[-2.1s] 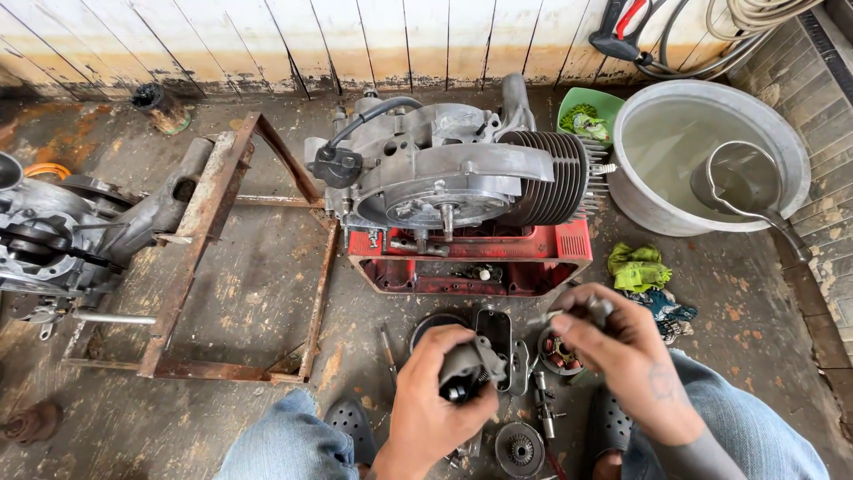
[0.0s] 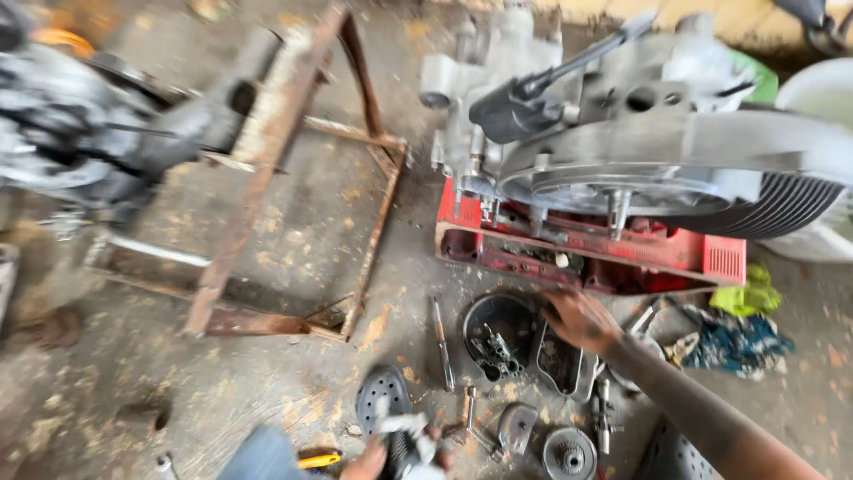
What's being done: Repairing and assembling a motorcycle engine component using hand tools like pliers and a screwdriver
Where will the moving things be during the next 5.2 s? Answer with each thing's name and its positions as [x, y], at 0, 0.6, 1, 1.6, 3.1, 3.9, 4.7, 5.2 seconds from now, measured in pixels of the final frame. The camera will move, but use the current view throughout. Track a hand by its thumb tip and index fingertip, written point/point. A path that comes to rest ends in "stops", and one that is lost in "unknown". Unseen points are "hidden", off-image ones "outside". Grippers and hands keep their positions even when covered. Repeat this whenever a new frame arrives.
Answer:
grey metal gear selector housing: [408, 448] outside outside outside outside outside outside outside
left hand: [387, 437]/[427, 428] [640, 459]/[646, 408] outside outside outside/[717, 461] outside/[708, 459] outside outside/[739, 475]
right hand: [542, 308]/[538, 294] outside outside outside outside/[842, 444] outside outside outside

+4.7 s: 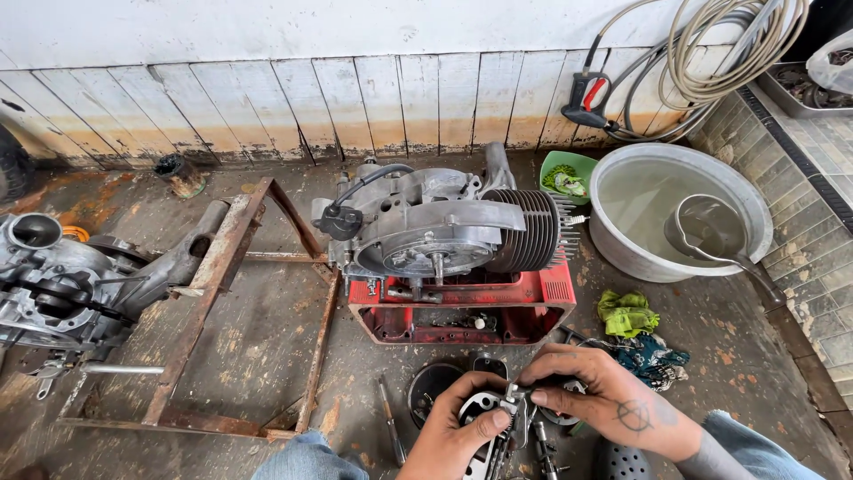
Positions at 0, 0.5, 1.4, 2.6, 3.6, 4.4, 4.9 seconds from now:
grey metal gear selector housing: [488, 427] [473, 385] [476, 389] [472, 372] [454, 417] [472, 399] [489, 402]
dark open-ended wrench: [549, 387] [545, 388] [533, 399] [531, 361] [521, 401] [536, 414] [538, 415]
left hand: [506, 415]/[507, 392] [495, 397]/[474, 359] [489, 399]/[472, 360] [480, 376]/[464, 343] [477, 441]/[455, 381] [491, 411]/[466, 372] [496, 413]/[482, 379]
right hand: [535, 398]/[525, 392] [541, 397]/[532, 384] [526, 404]/[521, 385] [527, 368]/[521, 358] [513, 412]/[501, 398] [535, 419]/[529, 405] [529, 425]/[531, 407]

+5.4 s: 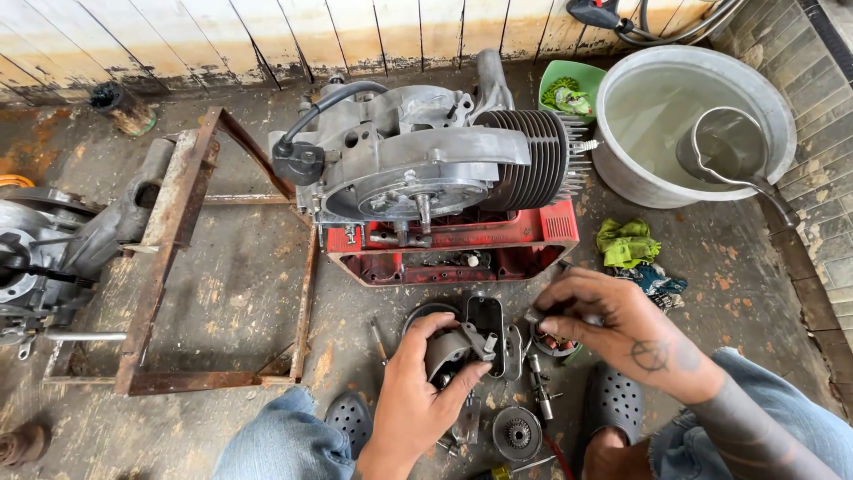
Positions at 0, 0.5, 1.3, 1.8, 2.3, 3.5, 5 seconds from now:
grey metal gear selector housing: [457, 353] [465, 357] [460, 363] [467, 368] [459, 366] [468, 374] [469, 364]
dark open-ended wrench: [557, 320] [524, 370] [530, 376] [531, 381] [552, 373] [548, 375] [541, 424]
left hand: [484, 370]/[450, 319] [478, 360]/[455, 329] [485, 382]/[452, 324] [482, 388]/[464, 331] [480, 385]/[450, 326] [488, 399]/[451, 318] [480, 376]/[463, 323]
right hand: [549, 329]/[541, 314] [515, 376]/[514, 361] [521, 388]/[519, 367] [515, 396]/[515, 378] [534, 390]/[532, 377] [537, 392]/[535, 373] [518, 399]/[520, 386]

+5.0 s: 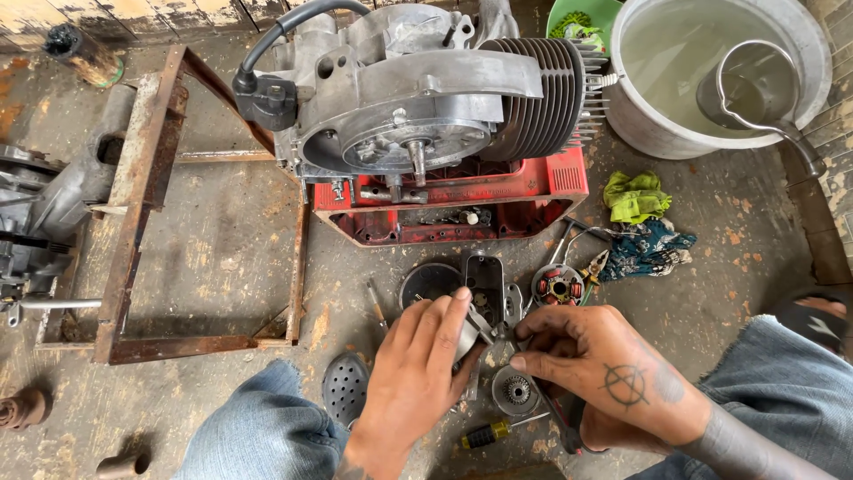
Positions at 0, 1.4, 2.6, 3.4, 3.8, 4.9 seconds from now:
grey metal gear selector housing: [468, 333] [373, 345] [354, 340] [238, 380] [243, 378] [310, 349]
dark open-ended wrench: [544, 393] [459, 379] [486, 325] [353, 319] [381, 286] [435, 285]
left hand: [479, 344]/[460, 290] [381, 352]/[349, 305] [371, 350]/[325, 297] [277, 375]/[184, 332] [279, 387]/[197, 323] [342, 362]/[268, 294]
right hand: [520, 368]/[522, 354] [436, 359]/[439, 340] [473, 314]/[467, 303] [341, 341]/[325, 319] [374, 305]/[352, 286] [418, 302]/[401, 287]

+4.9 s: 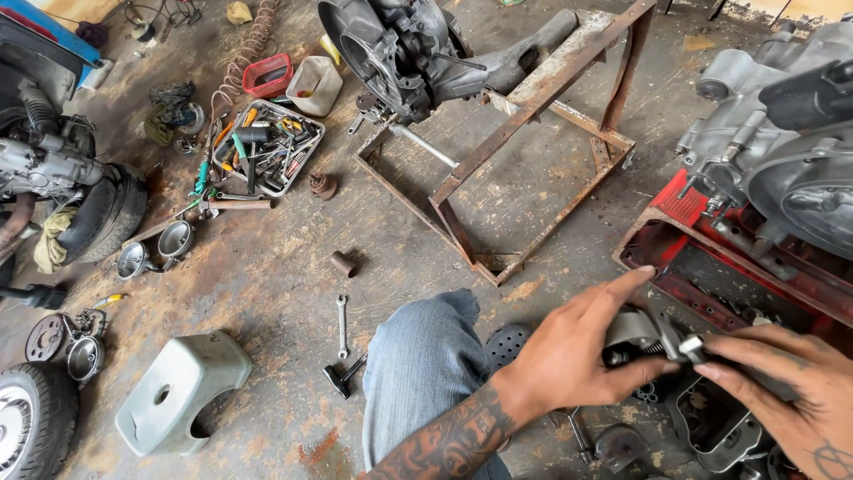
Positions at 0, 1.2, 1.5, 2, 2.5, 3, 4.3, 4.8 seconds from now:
grey metal gear selector housing: [641, 336] [664, 346] [681, 385] [647, 340] [653, 342] [665, 353] [675, 343] [669, 354]
dark open-ended wrench: [749, 373] [735, 434] [784, 412] [772, 384] [726, 435] [759, 391] [763, 384] [790, 384]
left hand: [660, 369]/[646, 268] [670, 359]/[674, 293] [687, 424]/[690, 302] [662, 369]/[645, 276] [660, 355]/[656, 294] [673, 377]/[673, 289] [682, 366]/[688, 290] [685, 388]/[676, 285]
right hand: [711, 371]/[701, 344] [711, 399]/[723, 382] [755, 421]/[726, 389] [732, 404]/[737, 376] [704, 406]/[713, 383] [727, 395]/[723, 365] [726, 394]/[734, 364] [754, 408]/[753, 361]

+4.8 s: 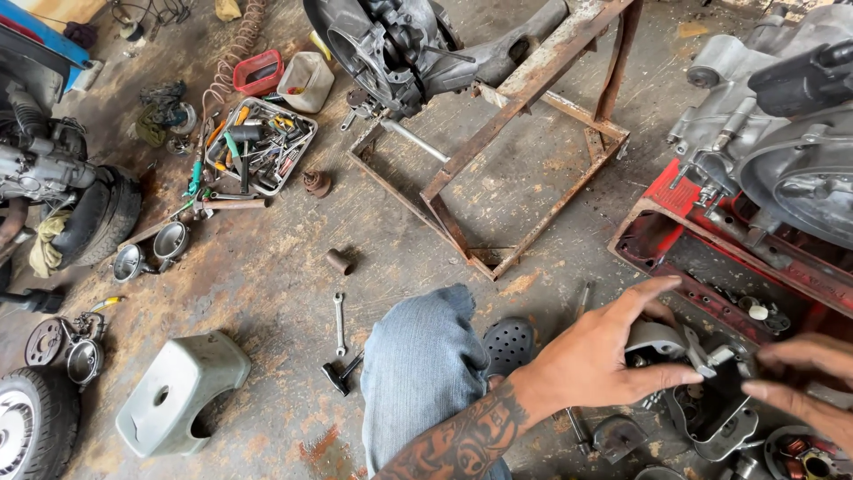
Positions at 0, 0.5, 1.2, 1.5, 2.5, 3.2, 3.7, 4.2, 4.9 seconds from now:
grey metal gear selector housing: [665, 348] [681, 341] [672, 359] [679, 388] outside outside outside outside outside
dark open-ended wrench: [797, 377] [738, 424] [782, 417] [807, 437] outside outside outside outside outside
left hand: [682, 384]/[673, 277] [680, 362]/[692, 288] [683, 388]/[680, 293] [701, 433]/[716, 321] outside outside outside outside outside
right hand: [759, 402]/[759, 354] [717, 406]/[730, 381] [736, 417]/[737, 382] [755, 435]/[734, 399] outside outside outside outside outside

